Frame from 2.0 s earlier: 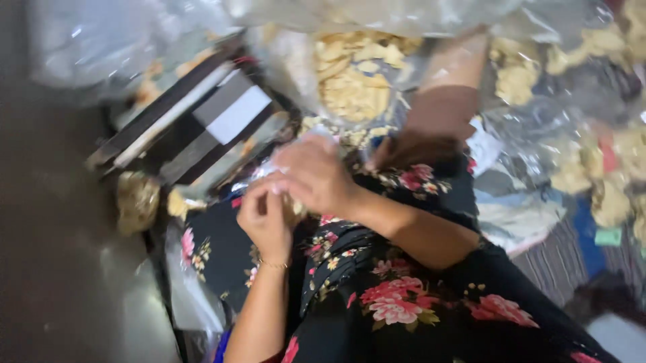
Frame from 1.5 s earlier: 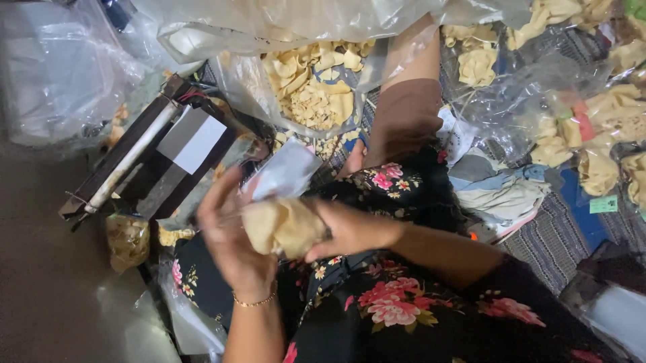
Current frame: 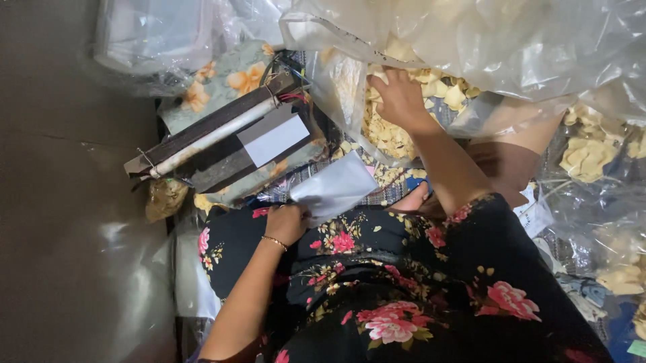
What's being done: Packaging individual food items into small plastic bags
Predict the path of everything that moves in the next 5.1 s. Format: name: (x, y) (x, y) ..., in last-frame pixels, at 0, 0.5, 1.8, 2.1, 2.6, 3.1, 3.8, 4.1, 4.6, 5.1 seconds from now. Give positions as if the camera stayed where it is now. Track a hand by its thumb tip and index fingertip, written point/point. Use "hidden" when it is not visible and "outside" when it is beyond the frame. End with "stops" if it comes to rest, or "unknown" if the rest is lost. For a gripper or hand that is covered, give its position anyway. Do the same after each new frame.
small clear plastic bag: (315, 205) (317, 199) (326, 220) (335, 218) (317, 222) (301, 215) (345, 240) (342, 244) (352, 275) (357, 261)
handful of pale crackers: hidden (412, 99) (357, 221) (353, 246) (393, 246) (381, 230) (360, 249) (362, 254) (355, 288) (363, 247)
left hand: (305, 216)/(306, 219) (301, 205)/(304, 200) (311, 213)/(316, 194) (313, 218)/(326, 214) (322, 245)/(335, 236) (326, 252)/(334, 238) (339, 248)/(338, 220) (339, 251)/(338, 219) (338, 259)/(338, 223) (349, 287)/(349, 239)
right hand: (382, 104)/(370, 79) (404, 110)/(401, 92) (395, 240)/(380, 242) (382, 253)/(366, 253) (407, 264)/(388, 235) (394, 226)/(389, 201) (349, 261)/(363, 237) (363, 260)/(372, 225) (349, 269)/(343, 243) (395, 211)/(389, 191)

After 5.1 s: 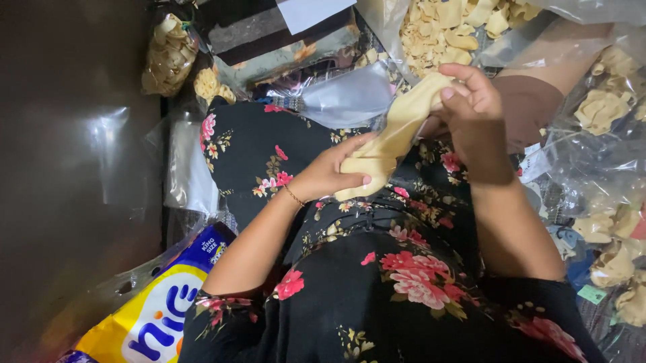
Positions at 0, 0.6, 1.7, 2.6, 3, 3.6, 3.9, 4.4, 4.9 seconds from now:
small clear plastic bag: (384, 151) (377, 161) (367, 180) (355, 140) (358, 149) (347, 111) (342, 88) (345, 122) (345, 151)
handful of pale crackers: (394, 136) (379, 153) (366, 178) (356, 135) (358, 148) (348, 108) (340, 89) (342, 137) (346, 159)
pale cracker piece: hidden hidden hidden hidden hidden (458, 8) outside (355, 70) (352, 104)
left hand: (369, 178)/(374, 134) (374, 175)/(375, 137) (378, 184)/(376, 140) (360, 155)/(349, 110) (352, 156)/(352, 128) (350, 119)/(342, 85) (354, 117)/(327, 62) (350, 128)/(342, 82) (348, 144)/(353, 104)
right hand: (443, 93)/(437, 74) (415, 111)/(409, 99) (374, 138)/(376, 126) (446, 45)/(440, 43) (460, 31)/(455, 30) (451, 29)/(463, 9) outside (369, 88)/(364, 77) (368, 104)/(363, 106)

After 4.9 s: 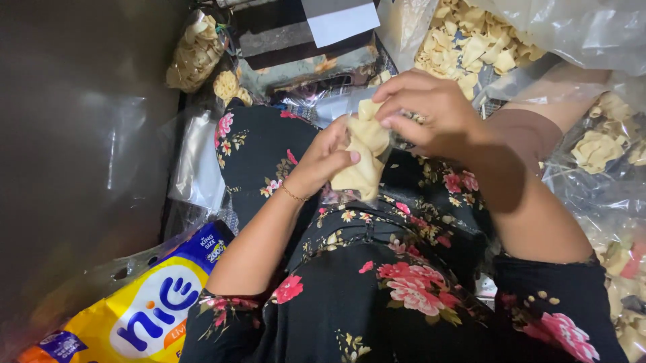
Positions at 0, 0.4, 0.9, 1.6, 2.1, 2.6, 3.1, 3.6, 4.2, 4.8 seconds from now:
small clear plastic bag: (358, 159) (350, 203) (351, 205) (356, 164) (354, 166) (357, 162) (355, 155) (354, 165) (354, 157) (349, 124)
handful of pale crackers: (357, 167) (348, 211) (349, 210) (351, 170) (350, 175) (349, 171) (348, 162) (348, 171) (348, 161) (345, 127)
pale cracker piece: (370, 116) (360, 178) (367, 177) (372, 143) (372, 140) (381, 149) (375, 139) (376, 157) (376, 144) hidden
left hand: (362, 154)/(369, 118) (352, 186)/(364, 173) (354, 175)/(360, 165) (342, 135)/(351, 117) (327, 115)/(329, 120) (327, 113)/(329, 117) (321, 117)/(322, 120) (323, 114)/(323, 117) (316, 125)/(321, 123) (313, 107)/(317, 106)
right hand: (386, 118)/(381, 119) (369, 176)/(370, 177) (372, 171)/(373, 169) (391, 129)/(384, 126) (392, 123)/(388, 121) (404, 132)/(406, 141) (403, 122)/(405, 128) (403, 140)/(402, 148) (402, 142)/(409, 138) (386, 104)/(387, 106)

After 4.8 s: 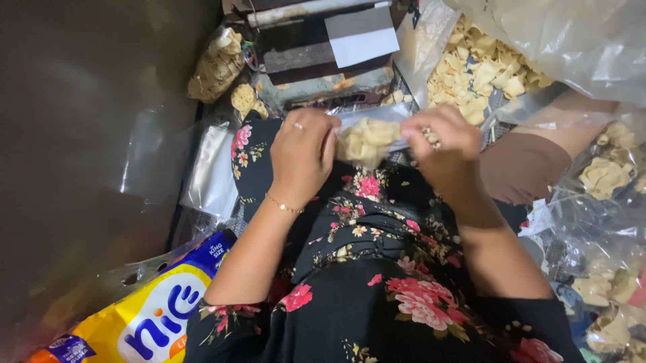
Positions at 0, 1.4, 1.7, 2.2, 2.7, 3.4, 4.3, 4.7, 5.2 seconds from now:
small clear plastic bag: (367, 141) (338, 84) (353, 138) (381, 148) (431, 174) hidden hidden hidden hidden
handful of pale crackers: (363, 144) (336, 97) (353, 145) (382, 156) (431, 176) hidden hidden hidden hidden
small clear plastic bag: hidden hidden hidden hidden hidden (375, 143) (378, 140) (375, 148) (370, 171)
left hand: (334, 124)/(338, 123) (301, 47)/(303, 47) (344, 111)/(346, 112) (378, 137)/(373, 96) (388, 181)/(399, 124) (351, 159)/(354, 151) (365, 149)/(347, 155) (345, 151)/(345, 149) (338, 159)/(349, 156)
right hand: (404, 124)/(404, 126) (373, 33)/(375, 33) (356, 110)/(357, 106) (359, 187)/(380, 135) (455, 182)/(453, 152) (479, 163)/(454, 142) (428, 175)/(427, 160) (438, 179)/(439, 164) (442, 143)/(442, 136)

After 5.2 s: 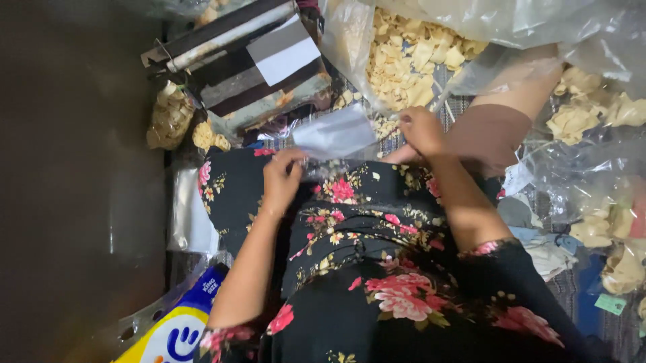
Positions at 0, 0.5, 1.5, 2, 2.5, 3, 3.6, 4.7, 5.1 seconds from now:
small clear plastic bag: (331, 168) (344, 206) (340, 190) (343, 185) (306, 185) (292, 169) (338, 126) (336, 138) (332, 148)
handful of pale crackers: hidden hidden hidden hidden (380, 50) (414, 41) (343, 126) (342, 132) (333, 145)
left hand: (297, 165)/(306, 160) (309, 235)/(308, 213) (297, 199)/(302, 196) (297, 200)/(307, 185) (281, 177)/(279, 164) (274, 174)/(272, 169) (333, 137)/(340, 120) (332, 151)/(330, 119) (326, 159)/(326, 127)
right hand: (402, 125)/(400, 118) (386, 101)/(389, 98) (447, 44)/(451, 54) (393, 57)/(427, 34) (374, 63)/(380, 36) (404, 50)/(422, 30) (344, 143)/(335, 110) (346, 141)/(345, 116) (336, 158)/(335, 133)

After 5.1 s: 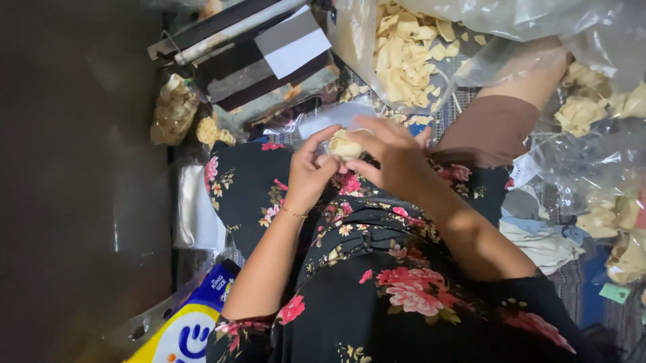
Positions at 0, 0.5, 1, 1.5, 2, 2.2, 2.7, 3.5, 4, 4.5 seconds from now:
small clear plastic bag: (342, 149) (349, 152) (344, 178) (331, 138) (353, 122) (358, 121) (360, 132) (368, 156) (358, 161) (366, 181)
handful of pale crackers: (344, 146) (343, 168) (343, 185) (330, 145) (341, 128) (343, 127) (341, 145) (349, 168) (353, 186) (359, 210)
handful of pale crackers: hidden hidden (399, 47) (414, 34) (364, 92) (371, 92) (390, 109) (387, 134) (359, 134) (369, 159)
left hand: (336, 160)/(336, 127) (350, 161)/(346, 122) (340, 191)/(342, 169) (345, 165)/(326, 125) (336, 144)/(334, 101) (338, 146)/(335, 101) (352, 159)/(341, 110) (362, 180)/(363, 136) (356, 146)/(361, 129) (367, 200)/(361, 158)
right hand: (348, 160)/(347, 135) (352, 151)/(351, 151) (387, 83)/(380, 53) (412, 49)/(414, 29) (383, 103)/(384, 95) (398, 120)/(360, 86) (389, 109)/(386, 87) (392, 130)/(377, 109) (364, 117)/(362, 109) (375, 132)/(366, 130)

